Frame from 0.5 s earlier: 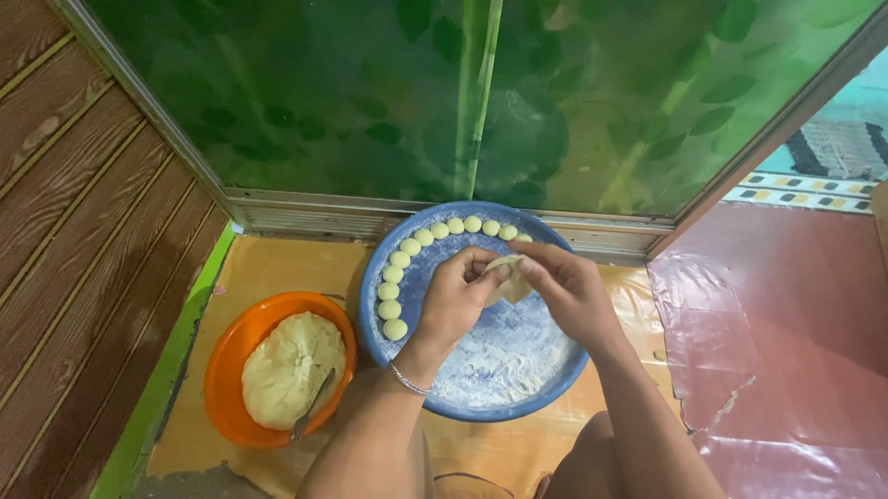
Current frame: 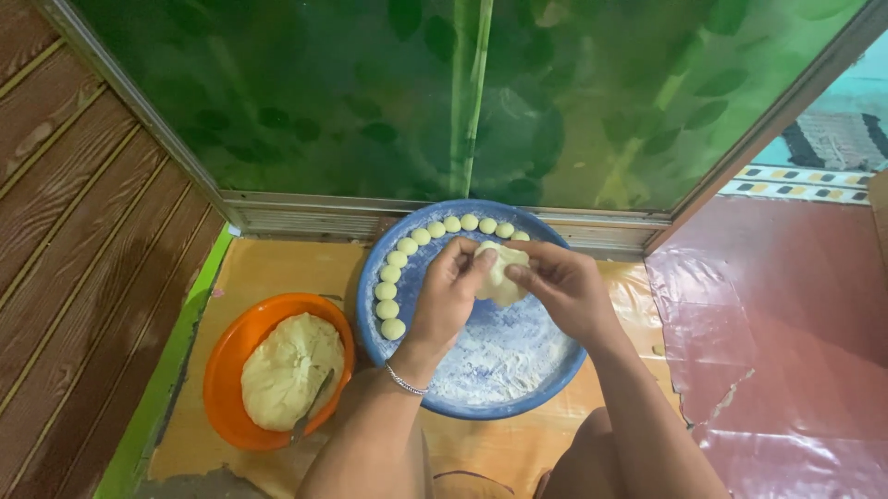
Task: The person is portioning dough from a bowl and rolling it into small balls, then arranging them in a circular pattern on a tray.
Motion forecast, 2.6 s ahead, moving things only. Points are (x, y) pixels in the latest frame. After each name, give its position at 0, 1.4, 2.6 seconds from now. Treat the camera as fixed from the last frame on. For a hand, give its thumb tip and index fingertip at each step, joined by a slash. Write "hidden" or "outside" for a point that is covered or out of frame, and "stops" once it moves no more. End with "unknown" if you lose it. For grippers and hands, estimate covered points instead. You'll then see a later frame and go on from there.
left hand: (494, 248)/(494, 260) (498, 254)/(502, 278) (499, 253)/(496, 256)
right hand: (512, 271)/(508, 248) (533, 243)/(523, 254) (532, 247)/(507, 251)

